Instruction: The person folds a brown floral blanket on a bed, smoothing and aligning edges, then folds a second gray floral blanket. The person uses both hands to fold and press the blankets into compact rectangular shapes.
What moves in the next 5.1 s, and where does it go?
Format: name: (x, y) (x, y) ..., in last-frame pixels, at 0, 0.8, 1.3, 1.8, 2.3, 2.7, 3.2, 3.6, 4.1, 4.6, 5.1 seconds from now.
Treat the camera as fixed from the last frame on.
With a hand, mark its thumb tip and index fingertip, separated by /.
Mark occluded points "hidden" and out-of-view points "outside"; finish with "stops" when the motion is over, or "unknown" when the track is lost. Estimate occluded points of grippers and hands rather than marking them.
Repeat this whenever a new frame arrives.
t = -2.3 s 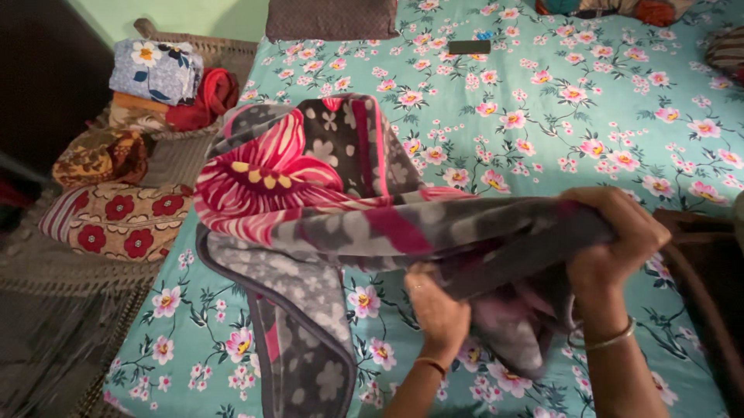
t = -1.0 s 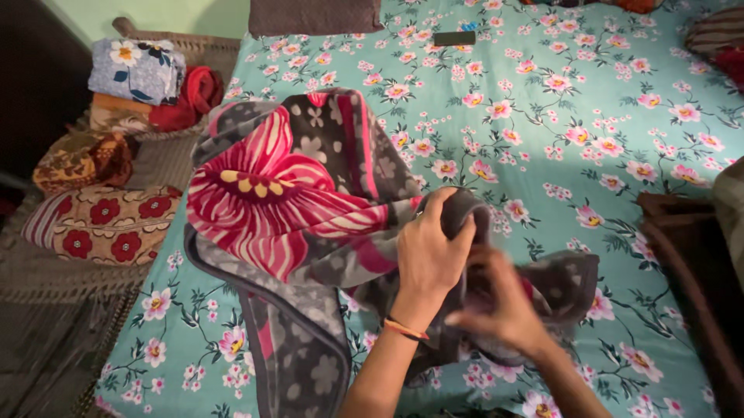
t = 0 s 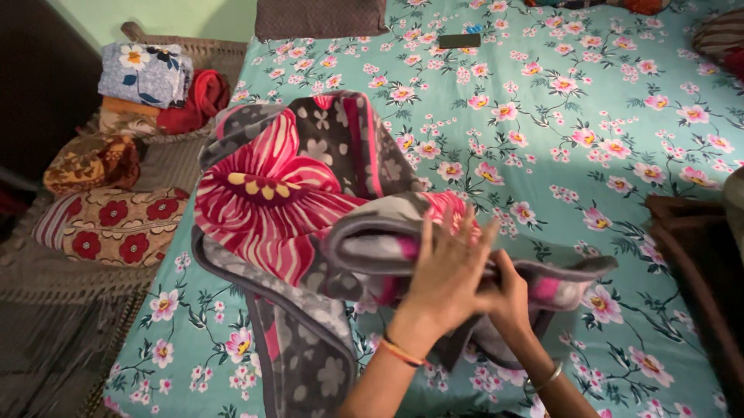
gray floral blanket with pink flowers: (343, 238) (338, 235) (360, 217) (380, 234) (385, 234) (382, 238) (372, 240) (377, 239) (369, 237) (356, 228) (361, 233)
left hand: (491, 276)/(484, 211) (440, 243)/(444, 230) (565, 323)/(539, 277) (481, 305)/(461, 292) (493, 343)/(466, 322) (470, 292)/(468, 279) (443, 274)/(436, 263) (478, 317)/(476, 283) (416, 274)/(405, 270) (405, 195)/(419, 196) (479, 260)/(473, 250)
right hand: (483, 273)/(484, 254) (473, 288)/(515, 249) (627, 201)/(635, 196) (552, 282)/(563, 262) (577, 287)/(573, 279) (550, 256)/(551, 239) (513, 305)/(509, 299) (575, 319)/(581, 318) (539, 293)/(536, 281) (479, 285)/(485, 243) (484, 276)/(500, 235)

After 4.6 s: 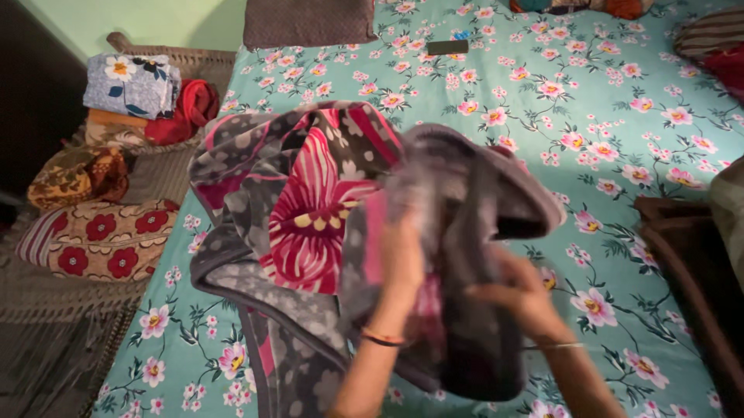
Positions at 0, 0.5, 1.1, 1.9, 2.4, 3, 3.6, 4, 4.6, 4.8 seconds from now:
left hand: (405, 204)/(418, 205) (479, 268)/(472, 258) (385, 221)/(383, 219) (486, 258)/(474, 256) (464, 257)/(451, 247) (443, 267)/(439, 229) (488, 287)/(457, 263) (469, 279)/(463, 269) (487, 288)/(479, 270) (482, 273)/(474, 259)
right hand: (479, 293)/(483, 250) (483, 283)/(497, 242) (486, 303)/(493, 290) (490, 289)/(497, 270) (460, 321)/(459, 275) (472, 289)/(477, 269) (479, 289)/(478, 274) (472, 294)/(469, 278) (482, 317)/(475, 292) (485, 308)/(479, 296)

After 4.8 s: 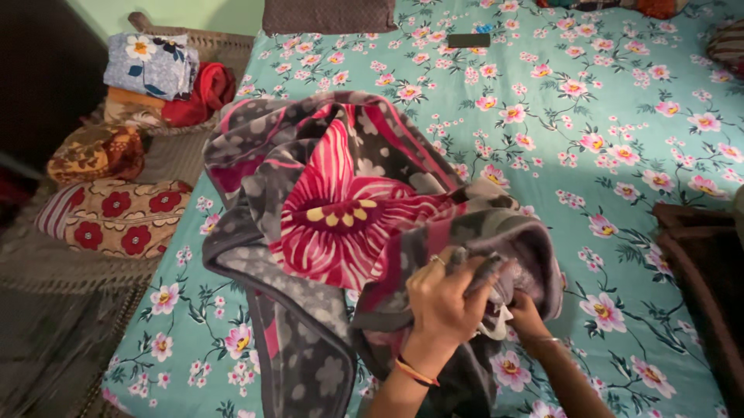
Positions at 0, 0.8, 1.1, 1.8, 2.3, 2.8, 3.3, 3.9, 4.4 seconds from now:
gray floral blanket with pink flowers: (360, 238) (361, 241) (358, 240) (335, 240) (337, 241) (351, 237) (343, 238) stops
left hand: (493, 270)/(485, 255) (531, 347)/(523, 326) (554, 364)/(548, 347) (509, 328)/(500, 317) (499, 330)/(482, 321) (495, 320)/(492, 311) (461, 273)/(458, 264) (492, 246)/(466, 222) (483, 252)/(461, 212)
right hand: (492, 305)/(487, 293) (562, 215)/(527, 214) (445, 190)/(423, 172) (466, 282)/(458, 278) (503, 244)/(495, 248) (531, 176)/(515, 161) (490, 305)/(494, 261) (484, 285)/(490, 252) (487, 267)/(504, 242)

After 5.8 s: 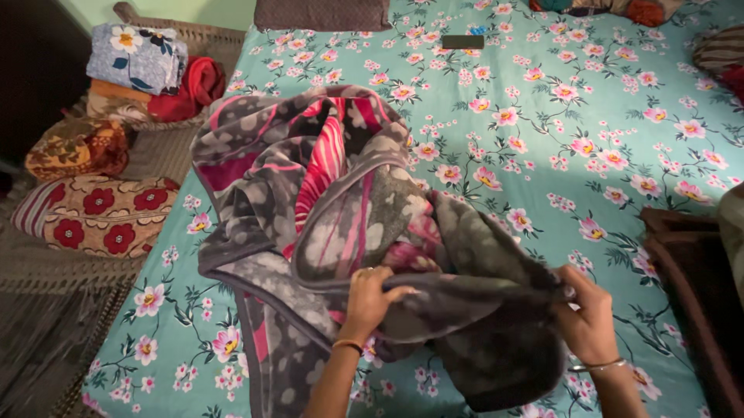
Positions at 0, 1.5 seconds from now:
left hand: (414, 291)/(391, 281) (483, 263)/(480, 241)
right hand: (557, 304)/(556, 272) (597, 247)/(577, 229)

